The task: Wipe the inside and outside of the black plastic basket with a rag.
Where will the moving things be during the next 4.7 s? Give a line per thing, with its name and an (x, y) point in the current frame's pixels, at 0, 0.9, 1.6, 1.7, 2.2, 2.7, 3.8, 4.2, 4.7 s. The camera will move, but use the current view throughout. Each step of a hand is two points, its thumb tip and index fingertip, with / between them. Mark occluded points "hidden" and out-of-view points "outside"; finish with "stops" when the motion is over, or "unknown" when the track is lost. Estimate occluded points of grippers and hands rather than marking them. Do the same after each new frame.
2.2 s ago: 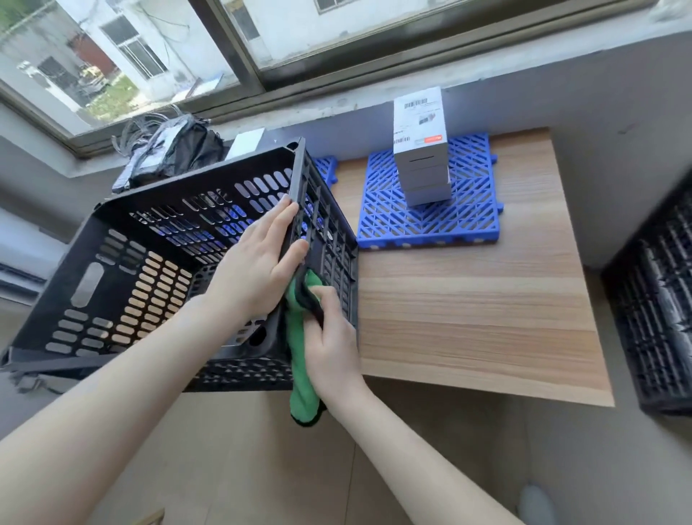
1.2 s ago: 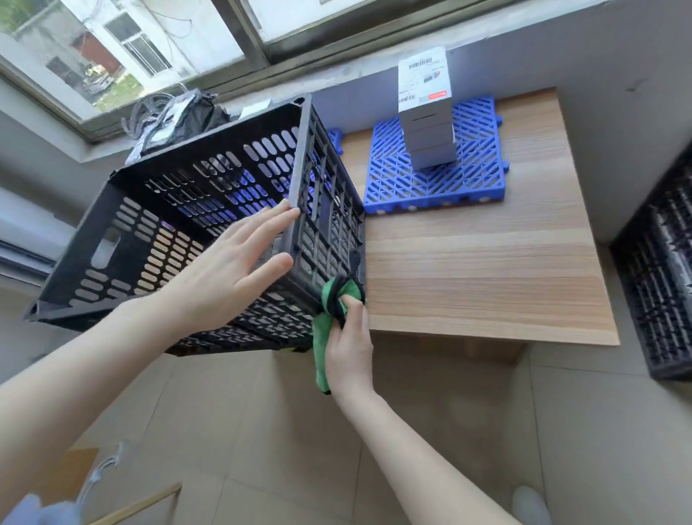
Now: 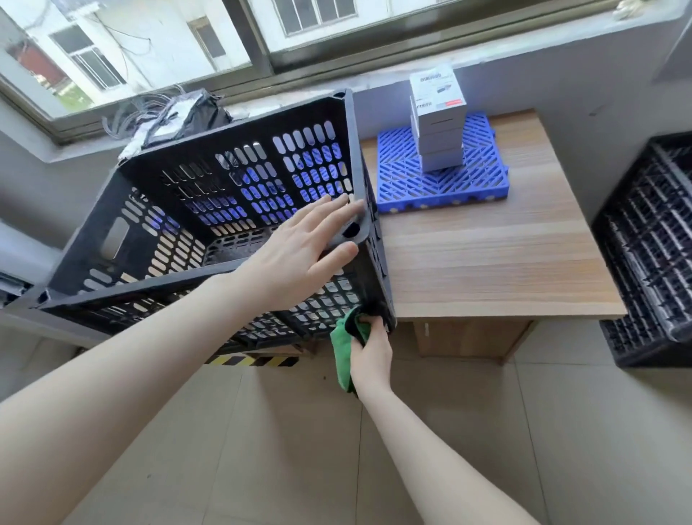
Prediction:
green and gray rag: (348, 344) (294, 312) (228, 303) (245, 313) (193, 312) (143, 322) (66, 336) (124, 359) (41, 331)
left hand: (354, 242)/(360, 198) (220, 300)/(244, 248) (197, 313)/(225, 260) (175, 317)/(205, 265) (116, 331)/(147, 281) (84, 331)/(120, 288) (28, 311)/(68, 298) (12, 324)/(53, 300) outside/(2, 304)
right hand: (355, 335)/(362, 316) (301, 310)/(311, 300) (242, 292)/(246, 276) (259, 309)/(264, 293) (207, 305)/(205, 291) (150, 313)/(147, 301) (76, 330)/(73, 316) (132, 352)/(131, 343) (37, 328)/(45, 313)

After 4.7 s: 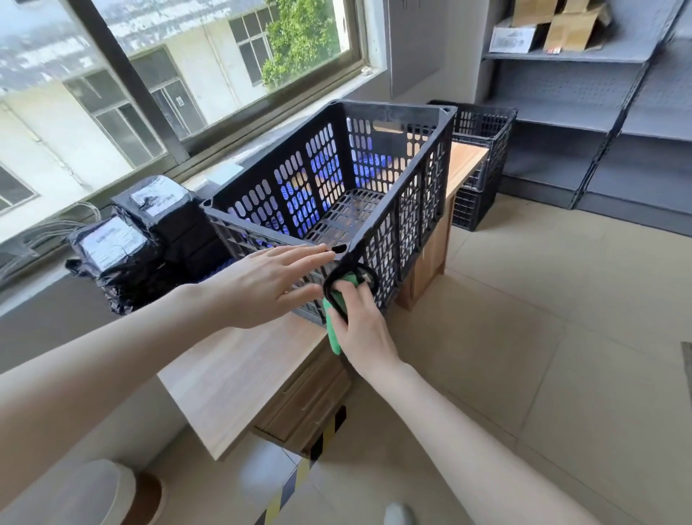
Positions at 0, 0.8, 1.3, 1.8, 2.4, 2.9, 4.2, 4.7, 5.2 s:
green and gray rag: (338, 302) (296, 282) (302, 289) (268, 266) (229, 265) (244, 266) (294, 151) (323, 131) (252, 210)
left hand: (322, 285)/(337, 249) (254, 264)/(277, 228) (239, 250)/(261, 225) (209, 234)/(238, 222) (187, 218)/(215, 214) (189, 223)/(215, 211) (213, 162)/(223, 147) (219, 184)/(211, 167) (220, 179)/(214, 163)
right hand: (332, 303)/(331, 281) (306, 290)/(297, 266) (304, 297)/(301, 292) (273, 276)/(268, 266) (231, 264)/(233, 258) (246, 283)/(236, 278) (303, 136)/(300, 91) (326, 117)/(315, 81) (251, 201)/(232, 189)

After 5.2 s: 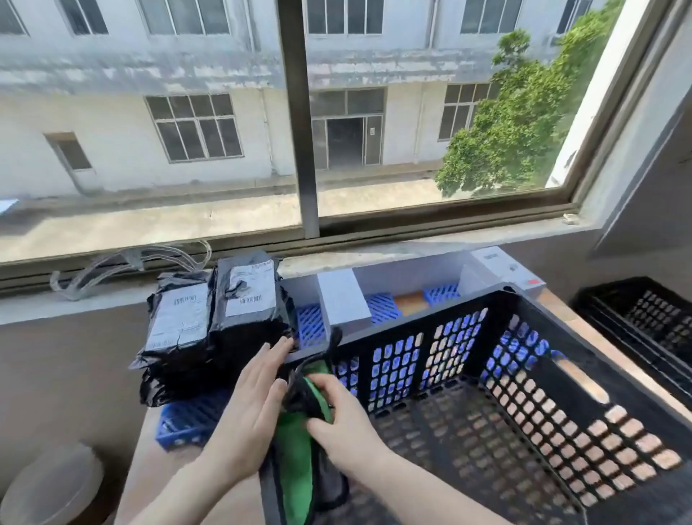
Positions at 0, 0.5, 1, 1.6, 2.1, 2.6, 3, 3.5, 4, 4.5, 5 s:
green and gray rag: (299, 438) (289, 446) (295, 465) outside outside outside outside outside outside outside outside
left hand: (282, 380)/(294, 342) (286, 446)/(263, 391) (289, 452)/(270, 415) (275, 485)/(274, 445) (329, 518)/(281, 475) outside/(267, 483) outside/(263, 486) outside/(265, 486) stops
right hand: (307, 422)/(297, 383) (289, 437)/(274, 416) (292, 458)/(281, 436) outside outside outside outside outside outside outside outside

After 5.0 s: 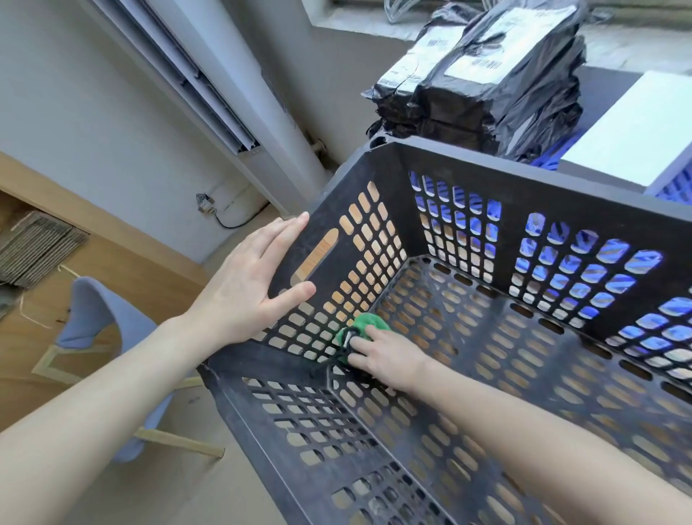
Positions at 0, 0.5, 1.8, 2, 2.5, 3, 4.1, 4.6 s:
green and gray rag: (360, 338) (409, 290) (400, 291) (405, 287) (456, 321) (401, 340) (393, 410) (413, 449)
right hand: (380, 376)/(367, 369) (428, 284)/(430, 293) (421, 305)/(414, 299) (432, 307)/(428, 302) (482, 324)/(485, 330) (386, 358)/(367, 341) (357, 425)/(340, 408) (378, 457)/(365, 431)

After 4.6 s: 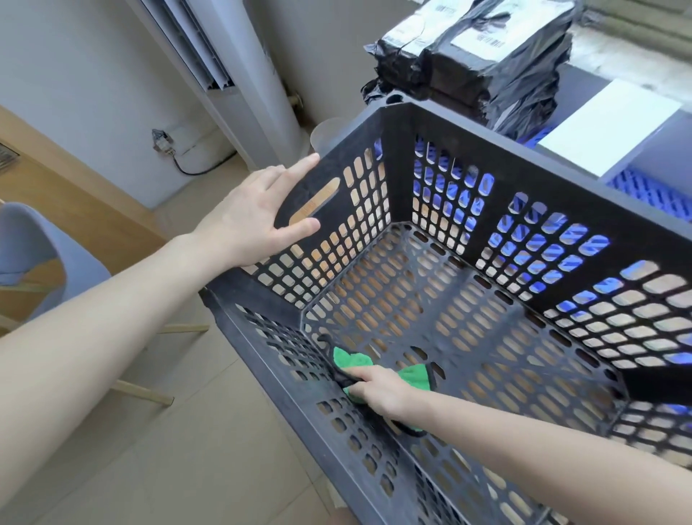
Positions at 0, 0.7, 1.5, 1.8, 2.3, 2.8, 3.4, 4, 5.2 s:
green and gray rag: (381, 381) (324, 378) (407, 335) (410, 316) (404, 341) (411, 278) (352, 195) (269, 257) hidden
left hand: (315, 221)/(313, 154) (315, 221)/(314, 154) (315, 222)/(314, 155) (314, 222)/(314, 154) (314, 221)/(314, 154) (311, 221)/(314, 155) (281, 207)/(315, 153) (272, 189)/(317, 155) unknown
right hand: (351, 386)/(339, 366) (354, 405)/(305, 374) (417, 369)/(393, 353) (427, 338)/(407, 328) (405, 373)/(387, 362) (405, 302)/(394, 288) (357, 193)/(365, 150) (281, 267)/(268, 216) unknown

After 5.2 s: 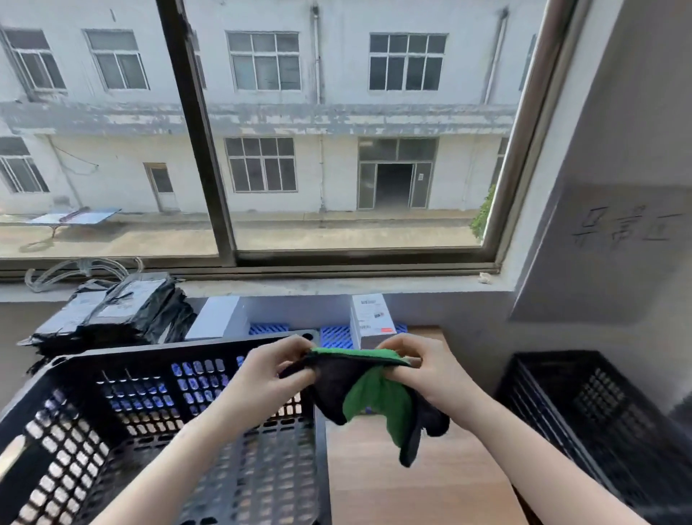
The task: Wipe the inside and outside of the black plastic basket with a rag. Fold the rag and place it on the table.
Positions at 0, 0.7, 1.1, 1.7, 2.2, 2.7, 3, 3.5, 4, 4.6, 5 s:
green and gray rag: (368, 390) (416, 357) (446, 340) (456, 431) (451, 452) (444, 449) (441, 448) (429, 435) (441, 448) (435, 474) (436, 470)
left hand: (316, 375)/(324, 367) (381, 306)/(387, 305) (393, 324)/(397, 320) (418, 466)/(422, 457) (410, 449)/(410, 446) (406, 453)/(401, 444) (396, 446)/(396, 444) (385, 434)/(384, 435) (425, 457)/(420, 447) (408, 465)/(393, 461) (419, 476)/(414, 450)
right hand: (383, 375)/(376, 362) (462, 328)/(458, 325) (473, 318)/(470, 310) (498, 438)/(489, 433) (471, 431)/(466, 426) (456, 425)/(446, 407) (469, 425)/(463, 422) (447, 403)/(444, 401) (466, 432)/(469, 431) (446, 456)/(446, 449) (449, 463)/(446, 442)

